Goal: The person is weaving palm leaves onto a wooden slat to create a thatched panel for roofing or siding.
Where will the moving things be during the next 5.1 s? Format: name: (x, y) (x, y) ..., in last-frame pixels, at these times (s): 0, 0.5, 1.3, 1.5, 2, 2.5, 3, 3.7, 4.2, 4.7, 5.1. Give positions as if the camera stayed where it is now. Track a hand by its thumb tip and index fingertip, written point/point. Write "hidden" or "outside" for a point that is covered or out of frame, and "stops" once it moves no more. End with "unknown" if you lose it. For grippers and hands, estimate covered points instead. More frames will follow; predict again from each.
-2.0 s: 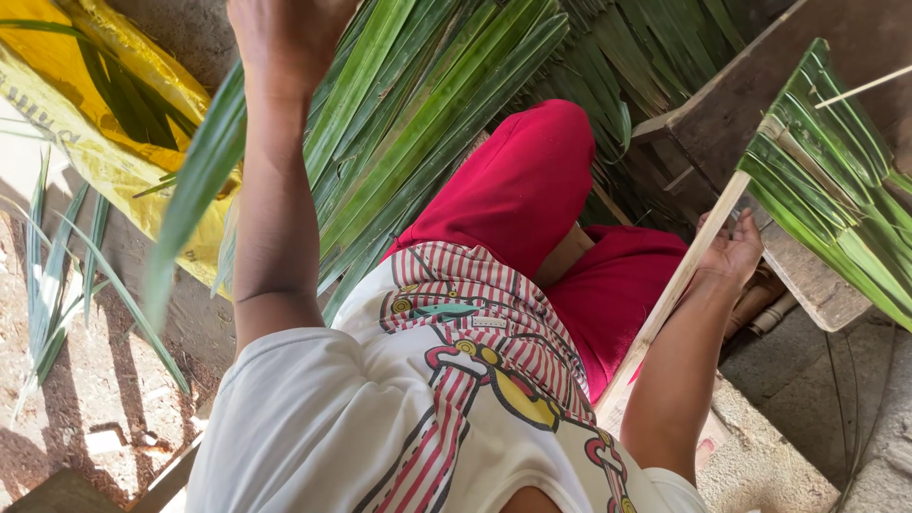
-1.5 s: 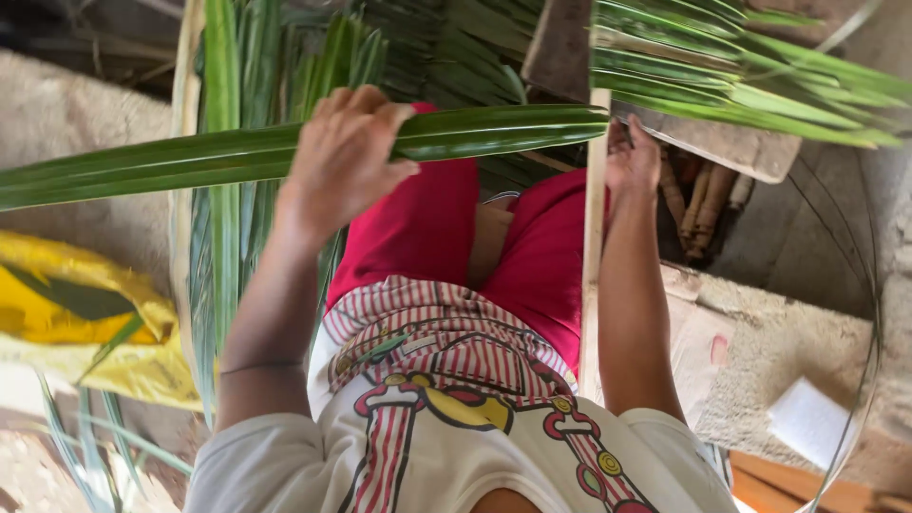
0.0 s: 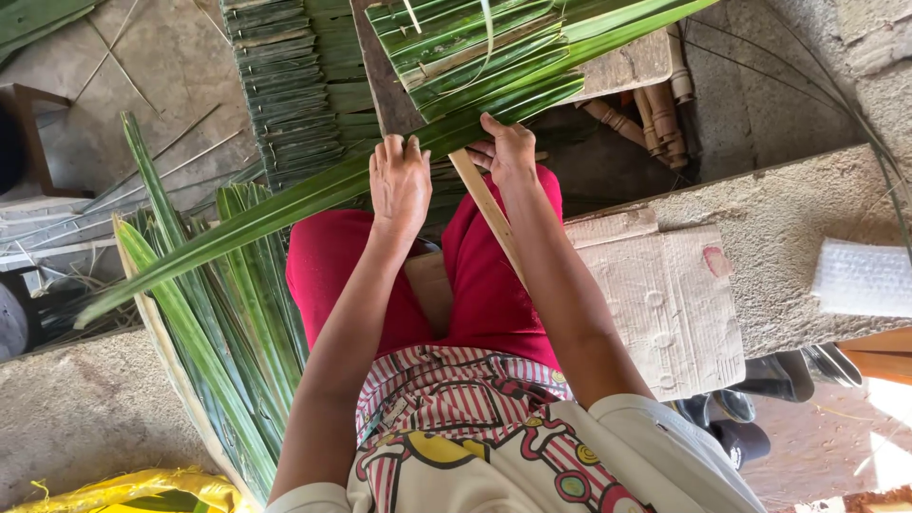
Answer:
palm thatch panel on wooden slat: (477, 60) (479, 59) (474, 54) (474, 46) (468, 43) (466, 47) (466, 55) (465, 56) (470, 58) (474, 52) (469, 49)
long green palm leaf: (399, 154) (420, 142) (456, 120) (462, 119) (490, 112) (500, 98) (487, 110) (485, 95) (481, 90) stops
left hand: (427, 154)/(414, 140) (418, 158)/(410, 153) (437, 133)/(434, 156) (438, 130)/(440, 145) (436, 126)/(436, 141) (428, 133)/(431, 119) (419, 132)/(410, 114) (424, 133)/(416, 112) (414, 122)/(422, 118) (426, 107)/(426, 129) (424, 105)/(429, 123)
right hand: (481, 111)/(490, 120) (479, 111)/(488, 119) (477, 108)/(487, 118) (479, 104)/(488, 117) (518, 81)/(507, 110) (513, 83)/(520, 96) (505, 92)/(515, 104) (502, 74)/(509, 86) (502, 69)/(501, 81) (495, 67)/(496, 81) (459, 91)/(455, 106)

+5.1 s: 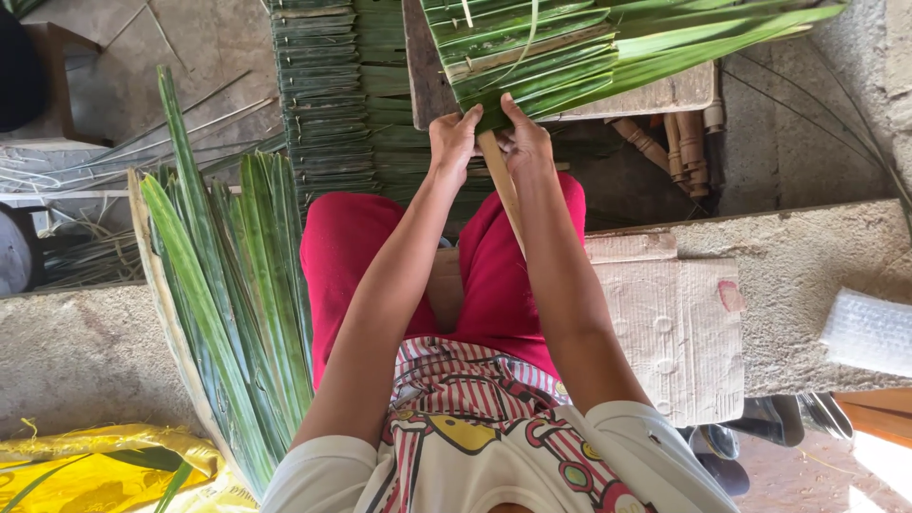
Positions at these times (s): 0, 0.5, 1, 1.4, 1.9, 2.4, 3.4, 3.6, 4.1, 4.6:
palm thatch panel on wooden slat: (527, 57) (537, 57) (538, 63) (540, 62) (539, 66) (534, 65) (513, 83) (506, 74) (512, 47) (507, 52)
thin pale stitching strip: (534, 21) (519, 11) (535, 17) (557, 127) (561, 129) (565, 157) (455, 53) stops
left hand: (475, 106)/(476, 124) (462, 20)/(452, 9) (448, 29)/(442, 20) (478, 91)/(471, 85) (476, 93)/(470, 82) (477, 106)/(477, 107) (156, 302)/(155, 296) (182, 329)/(181, 329) (279, 322)/(251, 329) (266, 330)/(255, 337)
right hand: (509, 97)/(501, 111) (503, 106)/(503, 111) (504, 106)/(505, 107) (505, 103)/(502, 100) (503, 102)/(502, 109) (502, 104)/(502, 108) (476, 176)/(459, 161) (504, 155)/(480, 156) (531, 139)/(522, 127) (529, 141)/(521, 131)

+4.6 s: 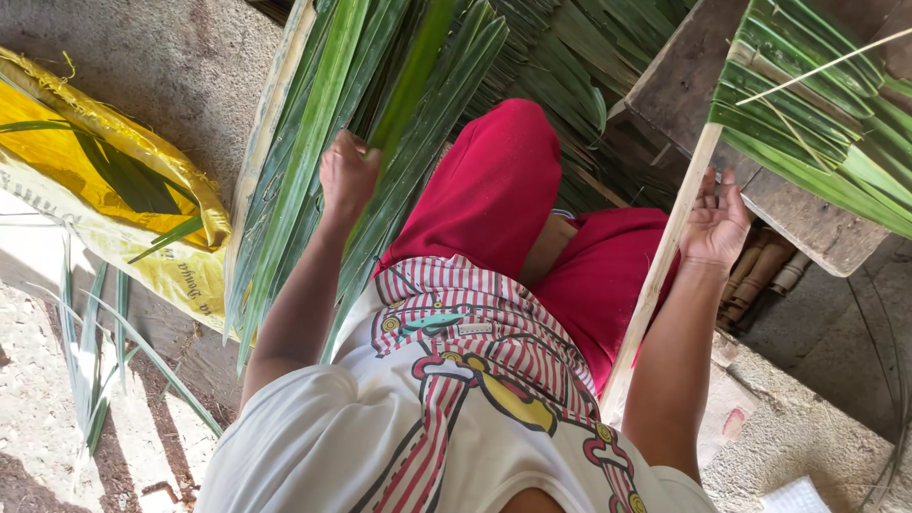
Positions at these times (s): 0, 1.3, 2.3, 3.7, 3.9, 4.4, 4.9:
palm thatch panel on wooden slat: (801, 103) (786, 129) (772, 127) (776, 125) (780, 123) stops
long green palm leaf: (392, 121) (700, 148) (699, 147) (746, 175) stops
left hand: (380, 156)/(365, 154) (683, 131)/(694, 125) (709, 155)/(666, 161) (692, 170)/(701, 149) (692, 139)/(685, 143) (724, 133)/(707, 129) (716, 125)/(706, 126)
right hand: (740, 187)/(733, 173) (709, 186)/(703, 170) (709, 157)/(708, 171) (751, 169)/(734, 171) (753, 168)/(739, 173) (747, 168)/(732, 174) (746, 170)/(733, 175)

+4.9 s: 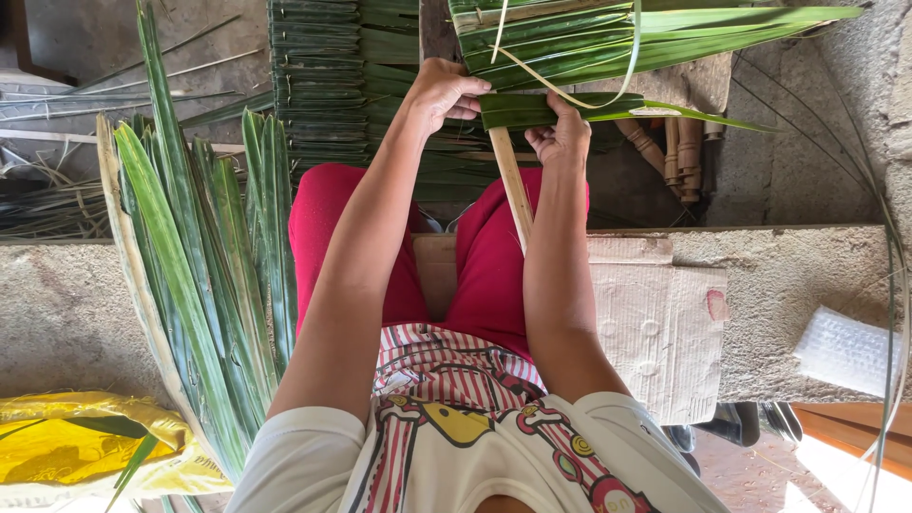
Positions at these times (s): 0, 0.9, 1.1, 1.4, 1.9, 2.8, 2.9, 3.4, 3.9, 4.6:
palm thatch panel on wooden slat: (549, 43) (553, 41) (553, 42) (552, 48) (549, 48) (550, 37) (547, 33) (546, 30) stops
long green palm leaf: (539, 108) (541, 108) (542, 106) (540, 97) (540, 91) (543, 81) (540, 78) hidden hidden hidden
thin pale stitching strip: (606, 104) (606, 104) (606, 104) (606, 104) (606, 104) (606, 104) (606, 104) (614, 75) (635, 33) (590, 67)
left hand: (488, 83)/(484, 88) (487, 124)/(505, 127) (481, 120)/(505, 125) (476, 114)/(506, 124) (476, 110)/(511, 123) (494, 77)/(484, 99) (492, 77)/(484, 98) (485, 52)/(476, 39) (491, 56)/(487, 57) (463, 131)/(462, 113)
right hand: (555, 91)/(551, 100) (557, 88)/(557, 107) (554, 87)/(551, 102) (561, 73)/(555, 82) (559, 68)/(559, 77) (563, 65)/(568, 71) (554, 71)/(544, 83) (515, 80)/(517, 85) (516, 80)/(515, 88) (522, 63)/(523, 73)

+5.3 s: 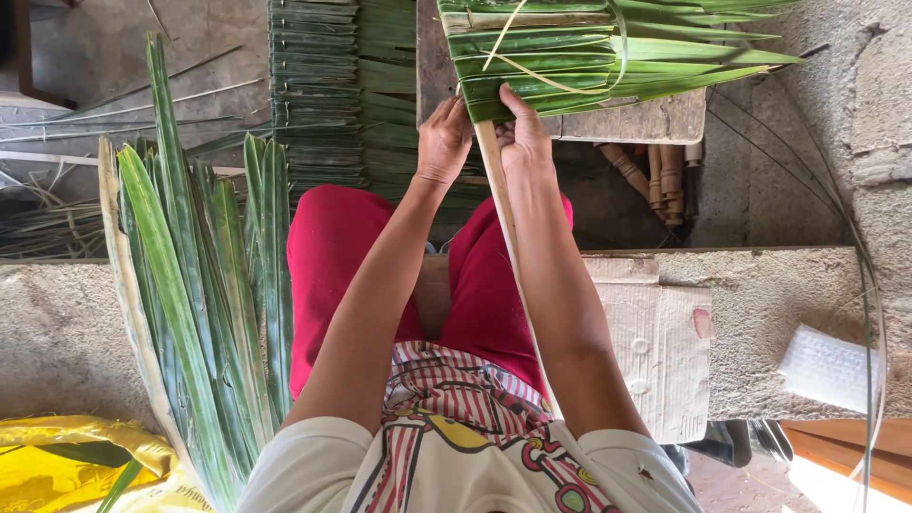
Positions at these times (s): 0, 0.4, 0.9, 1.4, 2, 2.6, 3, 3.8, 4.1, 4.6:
palm thatch panel on wooden slat: (534, 51) (527, 53) (526, 56) (522, 58) (525, 71) (529, 66) (526, 67) (533, 54) stops
thin pale stitching strip: (606, 88) (614, 91) (579, 83) (533, 90) (508, 54) (492, 37) (522, 58) (609, 72) (528, 171) (594, 185)
left hand: (467, 118)/(473, 92) (479, 122)/(480, 100) (459, 113)/(462, 99) (485, 83)/(490, 88) outside/(475, 15) (482, 37)/(467, 52) (448, 79)/(459, 70) (546, 145)/(556, 127) (548, 172)/(557, 167) (558, 227)/(561, 225)
right hand: (509, 88)/(505, 99) (505, 90)/(502, 97) (501, 94)/(500, 100) (492, 105)/(499, 119) (497, 107)/(509, 126) (495, 115)/(495, 126) (502, 110)/(499, 116) (507, 94)/(509, 114) (496, 83)/(505, 107) (493, 88)/(509, 113)

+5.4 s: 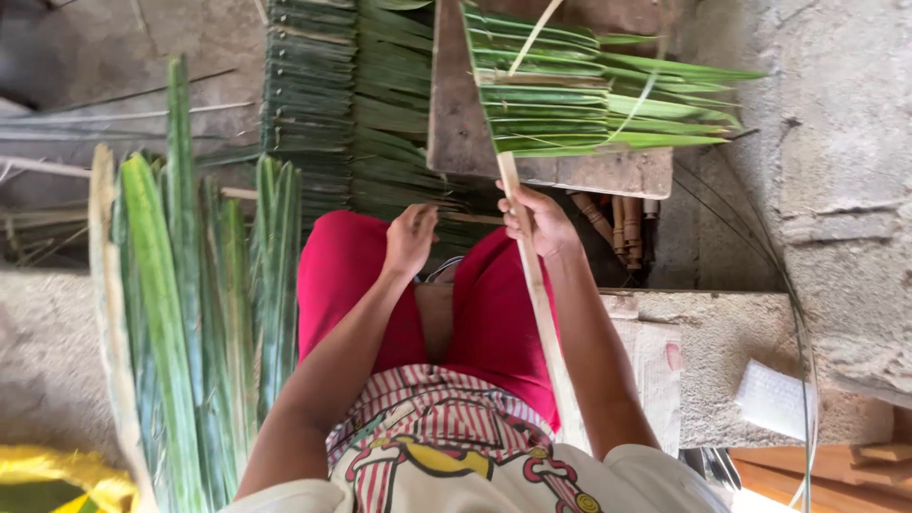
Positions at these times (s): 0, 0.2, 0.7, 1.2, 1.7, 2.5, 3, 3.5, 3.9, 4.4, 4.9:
palm thatch panel on wooden slat: (553, 93) (559, 93) (557, 86) (549, 83) (549, 79) (557, 98) (550, 86) (567, 98) (548, 104) (545, 109) (541, 110)
long green palm leaf: hidden hidden hidden hidden hidden (197, 290) (170, 295) (247, 308) (381, 178) (412, 179) (410, 182)
left hand: (434, 218)/(437, 209) (444, 210)/(445, 202) (309, 253)/(303, 239) (179, 320)/(155, 325) (316, 312)/(276, 320) (261, 332)/(248, 326) (169, 296)/(129, 263) (350, 277)/(344, 232) (488, 189)/(499, 162) (495, 187)/(507, 160) (497, 186)/(509, 159)
right hand: (516, 187)/(499, 183) (548, 173)/(521, 174) (575, 167)/(565, 172) (560, 163)/(558, 157) (563, 159)/(555, 159) (557, 167)/(553, 162) (556, 165)/(546, 157) (554, 172)/(550, 170) (540, 180)/(537, 178) (524, 185)/(522, 175) (517, 158)/(524, 176)

